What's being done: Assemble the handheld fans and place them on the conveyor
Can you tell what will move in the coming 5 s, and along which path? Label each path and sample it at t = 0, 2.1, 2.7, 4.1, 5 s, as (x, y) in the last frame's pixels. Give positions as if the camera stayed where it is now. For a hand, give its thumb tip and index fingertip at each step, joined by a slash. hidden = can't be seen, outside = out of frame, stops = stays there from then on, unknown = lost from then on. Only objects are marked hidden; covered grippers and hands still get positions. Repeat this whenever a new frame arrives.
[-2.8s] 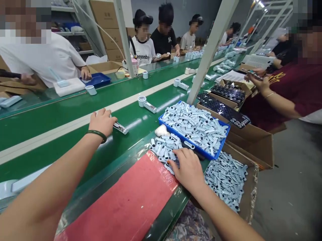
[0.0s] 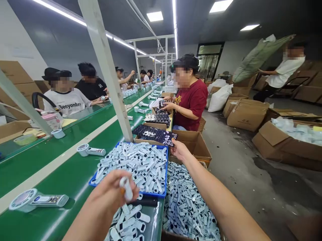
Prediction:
light blue handle cover with black dot: (126, 189) outside outside outside outside
left hand: (128, 186)/(130, 183) outside/(128, 238) unknown
right hand: (172, 139)/(170, 142) (144, 233)/(139, 237) outside outside outside

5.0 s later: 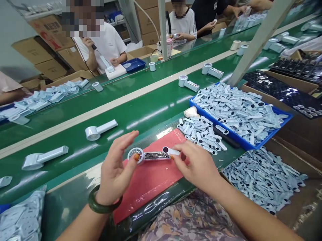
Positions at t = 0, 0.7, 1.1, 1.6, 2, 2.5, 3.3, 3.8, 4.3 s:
light blue handheld fan: (146, 156) (146, 159) (151, 169) (146, 163) (143, 156) (146, 165) (149, 165) (149, 166) (92, 133)
light blue handle cover with black dot: (171, 151) (151, 157) (156, 167) (152, 161) (150, 154) (152, 166) (154, 164) (155, 164) hidden
small black round sticker: (166, 150) hidden hidden (147, 163) (148, 153) (148, 167) hidden hidden hidden
left hand: (140, 156)/(138, 135) (148, 158)/(150, 157) (150, 174)/(154, 164) (147, 165)/(150, 158) (150, 157)/(151, 153) (149, 168)/(151, 162) (151, 170)/(153, 164) (151, 171)/(155, 159) (153, 107)/(155, 104)
right hand: (174, 155)/(173, 151) (155, 156)/(153, 156) (158, 173)/(152, 161) (155, 161)/(153, 156) (156, 152)/(154, 152) (159, 164)/(153, 155) (158, 168)/(153, 159) (158, 167)/(153, 161) (201, 149)/(203, 144)

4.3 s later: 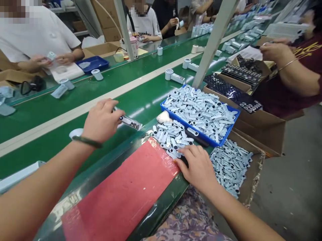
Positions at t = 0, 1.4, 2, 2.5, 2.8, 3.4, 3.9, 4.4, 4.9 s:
light blue handheld fan: (123, 120) (128, 190) (116, 201) (131, 204) (134, 203) (135, 190) outside stops
light blue handheld fan: hidden (128, 112) (128, 112) (128, 112) (128, 112) (128, 112) (120, 112) (53, 169) (114, 231)
light blue handle cover with black dot: hidden (151, 194) (137, 185) (142, 194) (143, 194) (135, 188) hidden hidden hidden
light blue handle cover with black dot: hidden hidden hidden hidden hidden hidden (161, 165) (155, 179) (150, 181)
left hand: (121, 119)/(122, 115) (137, 188)/(128, 181) (135, 189)/(135, 186) (137, 204)/(140, 193) (136, 203)/(141, 195) (125, 189)/(132, 180) (115, 114)/(122, 104) (68, 166)/(64, 157) (137, 189)/(133, 179)
right hand: (178, 158)/(180, 151) (158, 195)/(155, 190) (141, 186)/(143, 182) (146, 199)/(138, 188) (146, 196)/(138, 187) (163, 178)/(157, 167) (166, 165)/(160, 163) (159, 178)/(157, 175) (158, 183)/(152, 179)

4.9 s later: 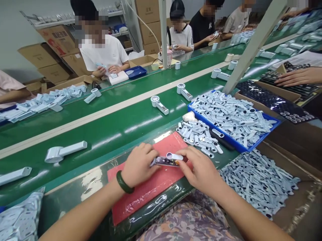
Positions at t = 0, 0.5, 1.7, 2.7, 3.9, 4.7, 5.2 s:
light blue handheld fan: (158, 161) (151, 157) (172, 158) (90, 138) (77, 148) stops
light blue handheld fan: (159, 104) (159, 104) (159, 104) hidden (158, 163) (166, 173) (161, 168)
light blue handle cover with black dot: (174, 157) (165, 162) (165, 165) hidden hidden hidden hidden
light blue handle cover with black dot: hidden hidden hidden (184, 155) (170, 159) (174, 169) (169, 164)
left hand: (160, 164)/(158, 157) (164, 164)/(164, 161) (159, 164)/(161, 161) (96, 136)/(92, 135) (170, 165)/(168, 158) (169, 175)/(172, 168) (162, 161)/(165, 156)
right hand: (180, 160)/(176, 156) (168, 165)/(168, 162) (192, 162)/(188, 152) (186, 155)/(184, 151) (174, 161)/(175, 160) (175, 173)/(168, 163) (183, 164)/(178, 152)

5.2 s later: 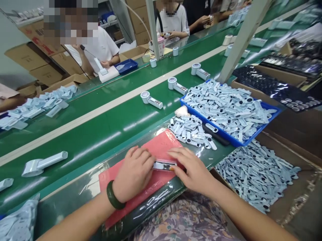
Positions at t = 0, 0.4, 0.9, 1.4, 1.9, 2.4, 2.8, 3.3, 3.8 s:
light blue handheld fan: (157, 165) (9, 181) stops
light blue handheld fan: (151, 100) (130, 110) (96, 135) (59, 162) (144, 161) (133, 168) (141, 169) (148, 176) (150, 181)
light blue handle cover with black dot: hidden hidden hidden (164, 160) (162, 171) (154, 161) (157, 167) (160, 170) (160, 172)
left hand: (152, 162)/(155, 157) (129, 107)/(132, 109) unknown
right hand: (173, 165)/(168, 153) (173, 127)/(172, 123) (166, 122)/(163, 116) (167, 161)/(167, 154) (169, 172)/(164, 167) (160, 163)/(161, 162) (161, 168)/(157, 158) (161, 175)/(155, 165) (162, 174)/(155, 165)

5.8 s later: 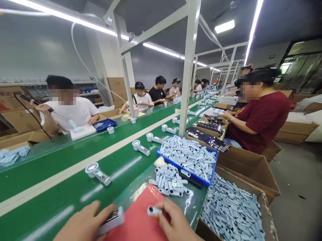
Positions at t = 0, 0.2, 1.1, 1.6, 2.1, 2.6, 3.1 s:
light blue handheld fan: (107, 223) (147, 224) (123, 236) (137, 240) outside outside (144, 232)
light blue handle cover with black dot: (154, 212) (166, 199) (140, 235) outside outside outside (145, 234)
left hand: (108, 228)/(127, 208) (139, 238)/(150, 217) (140, 236)/(141, 232) outside outside outside outside/(139, 231)
right hand: (161, 213)/(156, 210) (169, 206)/(165, 200) (148, 229)/(146, 232) outside/(142, 240) outside/(142, 240) outside/(142, 239) (170, 200)/(165, 193)

